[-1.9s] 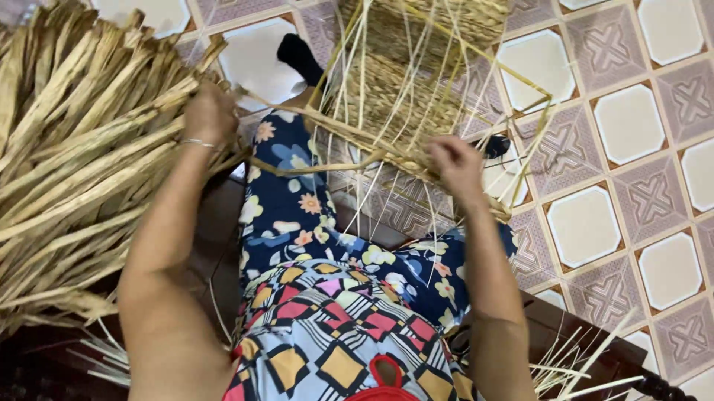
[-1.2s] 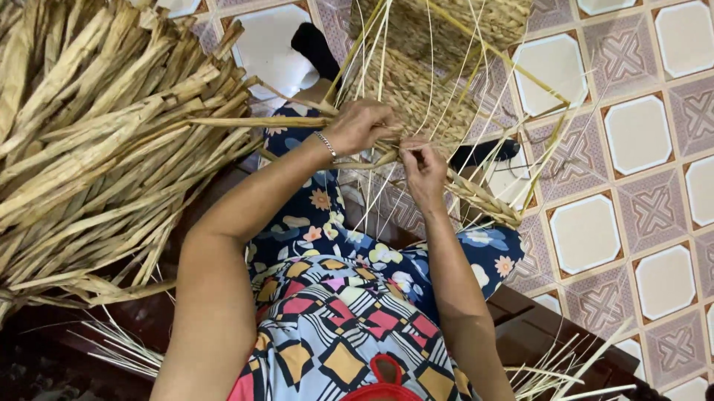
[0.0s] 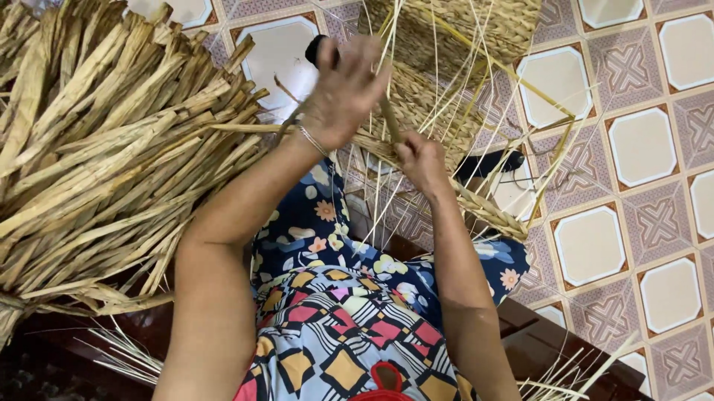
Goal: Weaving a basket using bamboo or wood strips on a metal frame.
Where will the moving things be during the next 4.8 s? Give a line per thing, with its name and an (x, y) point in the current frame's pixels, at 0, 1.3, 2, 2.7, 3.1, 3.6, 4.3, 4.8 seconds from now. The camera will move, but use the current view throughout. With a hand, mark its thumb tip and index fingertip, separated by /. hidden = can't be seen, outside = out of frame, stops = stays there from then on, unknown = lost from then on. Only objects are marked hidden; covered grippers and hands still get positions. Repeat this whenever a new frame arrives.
olive-tan dried reed strand: (382, 100) (287, 54) (336, 133) (329, 122) (335, 124) (342, 127) (317, 106) (317, 106)
golden dried reed strand: (262, 128) (262, 128) (262, 128) (262, 128) (262, 128) (262, 128) (287, 148) (271, 120)
thin pale bamboo strip: (388, 45) (377, 65) (341, 90) (316, 82) (450, 78) (446, 67) (455, 63) (455, 63)
left hand: (376, 103)/(372, 100) (404, 115)/(405, 59) (315, 136)/(309, 128) (297, 133)/(294, 114) (281, 116)/(289, 89) (336, 129)/(343, 130) (339, 162)/(337, 150) (287, 135)/(258, 125)
right hand: (394, 149)/(390, 147) (388, 148)/(382, 149) (398, 116)/(397, 99) (410, 95)/(418, 89) (417, 123)/(420, 113) (390, 129)/(394, 131) (396, 129)/(389, 122) (393, 141)/(378, 136)

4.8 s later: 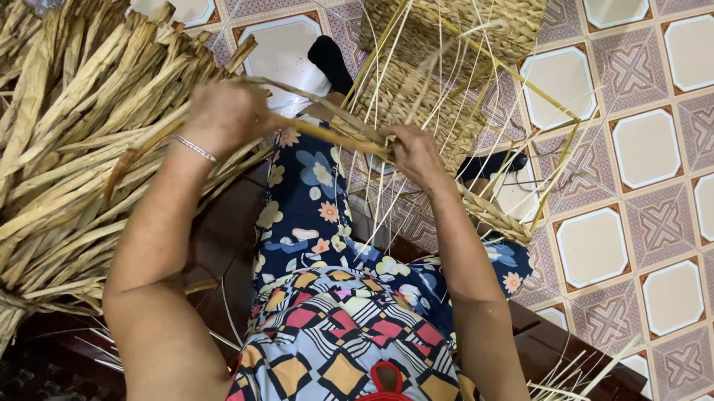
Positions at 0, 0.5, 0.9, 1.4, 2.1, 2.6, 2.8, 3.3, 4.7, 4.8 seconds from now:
olive-tan dried reed strand: (307, 98) (307, 98) (308, 111) (378, 154) (343, 159) (314, 135) (329, 88) (322, 103) (187, 92) (187, 92)
golden dried reed strand: (273, 120) (286, 6) (370, 31) (276, 56) (277, 130) (280, 107) (318, 120) (294, 121) (236, 81) (242, 56)
left hand: (289, 135)/(259, 125) (354, 101)/(352, 101) (374, 120)/(371, 115) (397, 120)/(403, 115) (345, 136)/(336, 135) (310, 139)/(303, 138) (323, 76)/(325, 71) (366, 96)/(365, 103) (309, 113)/(302, 113) (328, 87)/(319, 83)
right hand: (395, 141)/(379, 137) (388, 140)/(386, 142) (391, 144)/(391, 148) (378, 144)/(378, 144) (382, 131)/(383, 137) (369, 143)/(363, 134) (370, 141)/(367, 139) (382, 135)/(377, 140) (360, 129)/(355, 121) (357, 132)/(356, 123)

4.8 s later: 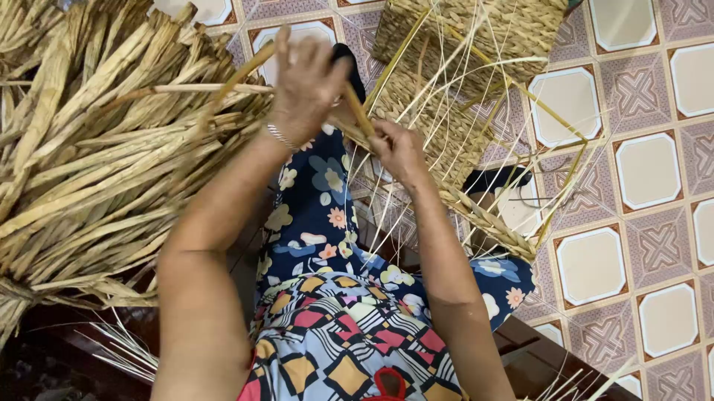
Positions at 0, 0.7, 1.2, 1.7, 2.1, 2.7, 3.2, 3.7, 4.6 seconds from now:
olive-tan dried reed strand: (206, 88) (270, 128) (262, 114) (262, 114) (262, 114) (314, 23) (406, 52) (348, 80) (365, 110)
golden dried reed strand: (262, 56) (374, 31) (314, 30) (365, 44) (311, 107) (268, 73) (272, 93) (265, 91) (258, 97)
left hand: (343, 91)/(335, 86) (354, 100)/(357, 112) (379, 91)/(364, 65) (362, 110)/(362, 94) (324, 102)/(313, 85) (358, 86)/(361, 73) (361, 120)/(368, 118) (329, 81)/(333, 91) (355, 147)/(348, 143)
right hand: (369, 136)/(369, 128) (380, 128)/(379, 127) (375, 122)/(375, 135) (377, 121)/(383, 134) (382, 120)/(389, 122) (369, 121)/(368, 119) (358, 124)/(358, 135) (533, 191)/(537, 185) (560, 232)/(555, 228)

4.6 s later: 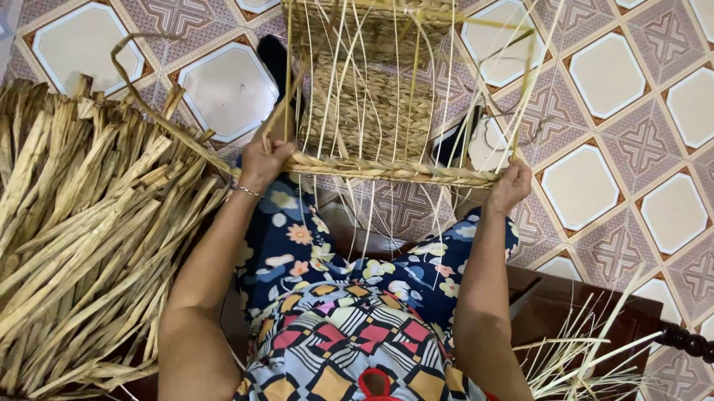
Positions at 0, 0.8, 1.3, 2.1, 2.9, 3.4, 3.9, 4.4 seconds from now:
metal basket frame with partial weave: (402, 95) (395, 87) (382, 83) (381, 96) (384, 100) (382, 98) (376, 91) (378, 85)
olive-tan dried reed strand: (281, 106) (250, 78) (211, 85) (352, 30) (399, 30) (303, 101) (361, 127) (361, 182)
golden dried reed strand: (173, 128) (167, 114) (155, 109) (208, 101) (239, 107) (246, 82) (286, 56) (287, 36)
left hand: (288, 145)/(281, 143) (224, 100)/(230, 100) (171, 53)/(190, 54) (283, 139)/(275, 137) (301, 138)/(309, 137) (301, 132)/(308, 142) (296, 130)/(285, 121) (302, 118)/(307, 113)
right hand: (517, 161)/(512, 159) (507, 151)/(520, 145) (304, 139)/(298, 132) (292, 119)/(304, 132) (310, 118)/(310, 114) (326, 130)/(329, 110) (421, 182)/(446, 145) (423, 201)/(415, 177)

